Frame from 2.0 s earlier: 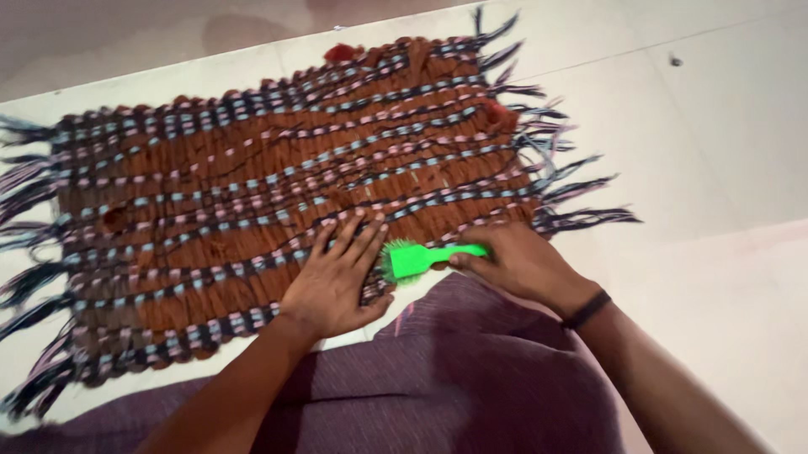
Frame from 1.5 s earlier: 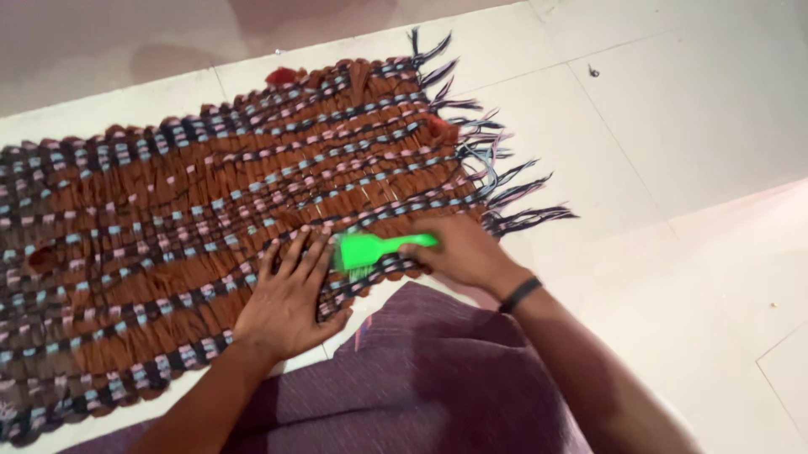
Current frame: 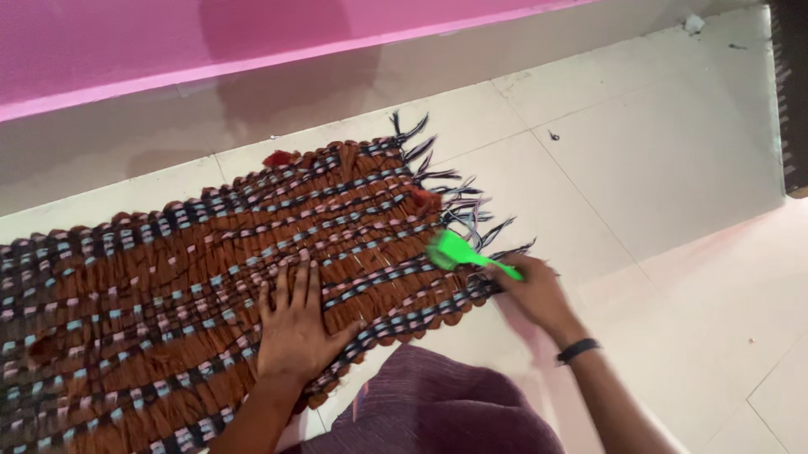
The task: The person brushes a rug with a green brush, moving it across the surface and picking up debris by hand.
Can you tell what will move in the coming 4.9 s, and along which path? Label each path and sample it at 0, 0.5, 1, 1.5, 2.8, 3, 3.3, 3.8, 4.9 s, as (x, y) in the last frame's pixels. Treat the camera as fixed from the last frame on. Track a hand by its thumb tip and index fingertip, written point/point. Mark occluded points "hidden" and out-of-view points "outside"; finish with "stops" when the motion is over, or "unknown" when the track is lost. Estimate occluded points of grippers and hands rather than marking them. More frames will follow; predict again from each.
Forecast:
green scrub brush: (472, 257) (482, 256) (485, 255) (442, 245) (385, 263) (454, 242) (383, 263) (407, 257) (438, 207)
right hand: (488, 267)/(491, 271) (491, 262)/(493, 266) (494, 261)/(498, 260) (451, 249)/(461, 261) (409, 266)/(417, 263) (466, 247)/(472, 253) (403, 264)/(418, 262) (427, 266)/(432, 267) (447, 208)/(456, 213)

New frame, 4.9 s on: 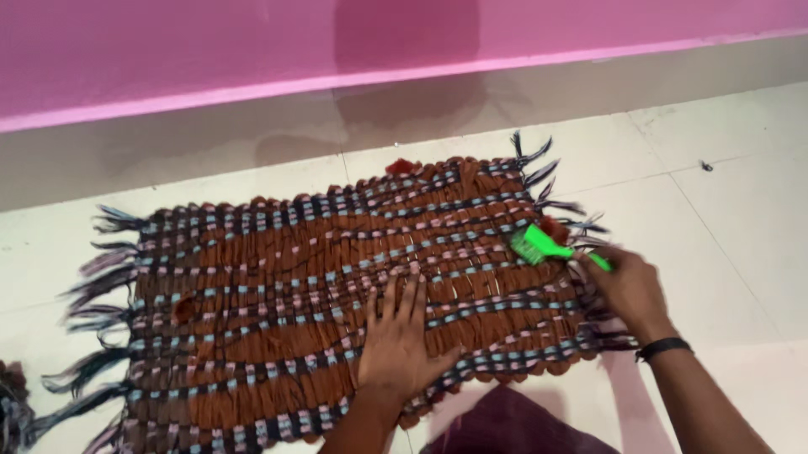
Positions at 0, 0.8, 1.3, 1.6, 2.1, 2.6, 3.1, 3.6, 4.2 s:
green scrub brush: (558, 251) (433, 240) (419, 232) (426, 248) (459, 323) (485, 262) (487, 192) (507, 207) (473, 286)
left hand: (465, 349)/(417, 283) (436, 278)/(433, 280) (417, 249)/(415, 264) (411, 273)/(423, 300) (450, 352)/(453, 378) (478, 285)/(476, 301) (483, 199)/(475, 223) (488, 215)/(486, 234) (462, 314)/(473, 338)
right hand: (570, 255)/(576, 260) (442, 302)/(443, 261) (478, 311)/(497, 285) (497, 317)/(502, 288) (519, 309)/(535, 282) (525, 313)/(539, 285) (525, 315)/(541, 288) (522, 311)/(540, 286) (526, 301)/(531, 290)

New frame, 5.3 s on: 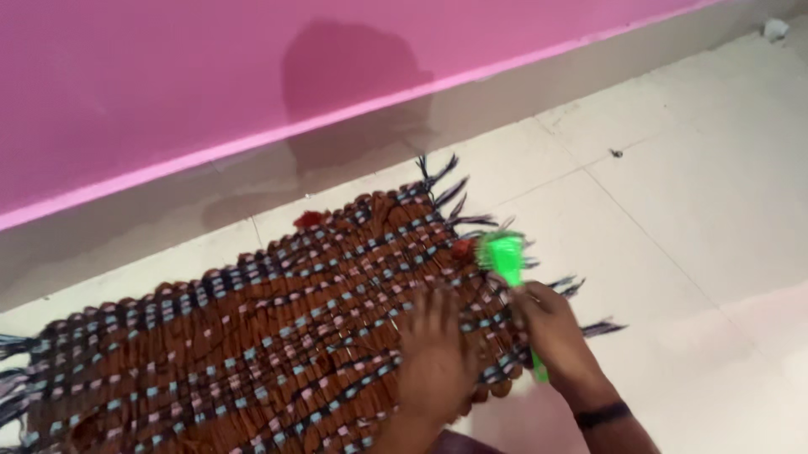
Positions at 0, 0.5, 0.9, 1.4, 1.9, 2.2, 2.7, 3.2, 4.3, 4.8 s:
green scrub brush: (516, 290) (490, 285) (523, 276) (563, 292) (642, 361) (660, 403) (656, 347) (652, 321) (656, 322) (591, 321)
dark clump of lint: hidden hidden hidden hidden (648, 280) (664, 307) (662, 275) hidden (581, 178) (581, 178)
left hand: (481, 329)/(448, 288) (467, 327)/(434, 279) (466, 331)/(436, 282) (466, 329)/(435, 278) (463, 327)/(433, 279) (648, 343)/(644, 263) (650, 266)/(659, 260) (627, 185)/(624, 176) (478, 353)/(449, 306) (475, 356)/(449, 299)
right hand: (513, 301)/(501, 304) (510, 285)/(510, 286) (533, 289)/(545, 291) (563, 309)/(570, 311) (654, 343)/(662, 383) (658, 375)/(680, 419) (661, 319)/(669, 360) (668, 299)/(659, 334) (656, 346)/(659, 351) (597, 335)/(604, 338)

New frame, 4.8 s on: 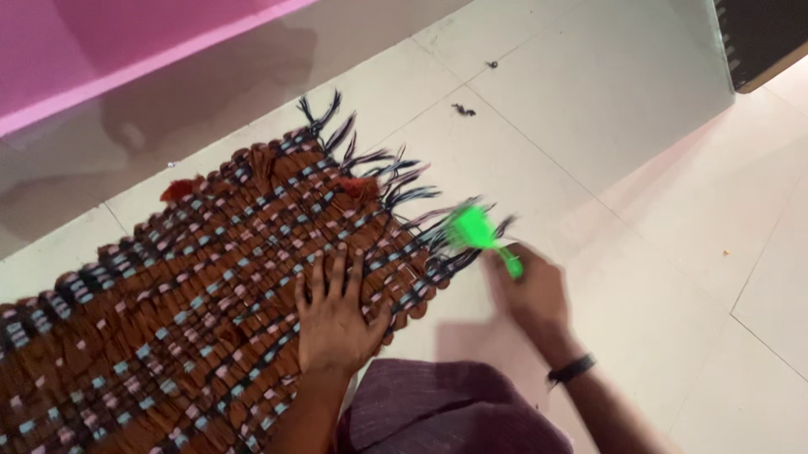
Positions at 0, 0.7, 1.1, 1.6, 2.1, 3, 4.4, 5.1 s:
green scrub brush: (487, 240) (435, 247) (440, 259) (436, 199) (402, 209) (457, 190) (399, 63) (409, 117)
left hand: (389, 298)/(355, 249) (403, 306)/(340, 254) (403, 316)/(335, 257) (387, 296)/(321, 260) (392, 292)/(329, 256) (396, 286)/(336, 252) (338, 254)/(291, 223) (333, 241)/(285, 205)
right hand: (494, 251)/(501, 252) (445, 256)/(452, 248) (451, 267)/(453, 270) (442, 206)/(450, 215) (418, 224)/(422, 224) (466, 201)/(471, 214) (397, 80)/(410, 86) (406, 119)/(420, 122)

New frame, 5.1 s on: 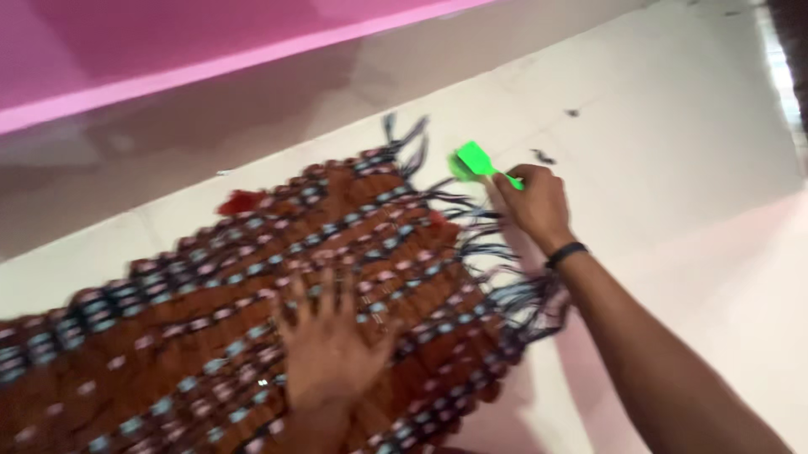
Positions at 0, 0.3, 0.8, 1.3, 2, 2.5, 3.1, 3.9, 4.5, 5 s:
green scrub brush: (487, 168) (392, 191) (479, 193) (494, 214) (511, 216) (490, 211) (462, 246) (499, 175) (432, 238) (510, 217)
left hand: (400, 307)/(345, 256) (395, 279)/(351, 216) (400, 299)/(350, 221) (393, 301)/(349, 225) (395, 297)/(345, 230) (386, 304)/(340, 247) (380, 303)/(329, 251) (391, 308)/(391, 237) (419, 302)/(423, 265) (415, 308)/(415, 270)
right hand: (486, 170)/(497, 173) (409, 210)/(418, 207) (488, 199)/(496, 203) (503, 229)/(513, 224) (524, 230)/(528, 232) (503, 237)/(506, 233) (477, 258)/(485, 255) (512, 187)/(511, 203) (449, 249)/(453, 244) (521, 230)/(525, 233)

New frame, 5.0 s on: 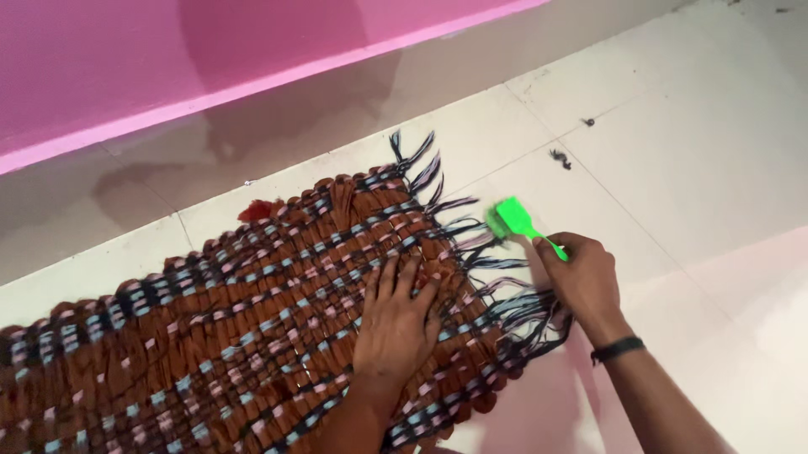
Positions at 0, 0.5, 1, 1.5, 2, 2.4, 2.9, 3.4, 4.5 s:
green scrub brush: (529, 231) (489, 257) (472, 224) (512, 192) (475, 196) (427, 190) (457, 151) (470, 145) (359, 197)
left hand: (431, 312)/(433, 276) (429, 306)/(428, 277) (426, 311)/(422, 280) (415, 314)/(423, 264) (411, 267)/(369, 210) (413, 262)/(364, 204) (416, 256)/(368, 203) (421, 252)/(372, 199) (313, 282)/(282, 236)
right hand: (540, 244)/(544, 247) (504, 268)/(514, 263) (481, 229)/(492, 229) (517, 201)/(523, 211) (483, 197)/(491, 199) (443, 201)/(449, 198) (470, 166)/(476, 164) (461, 150)/(471, 151) (372, 208)/(384, 194)

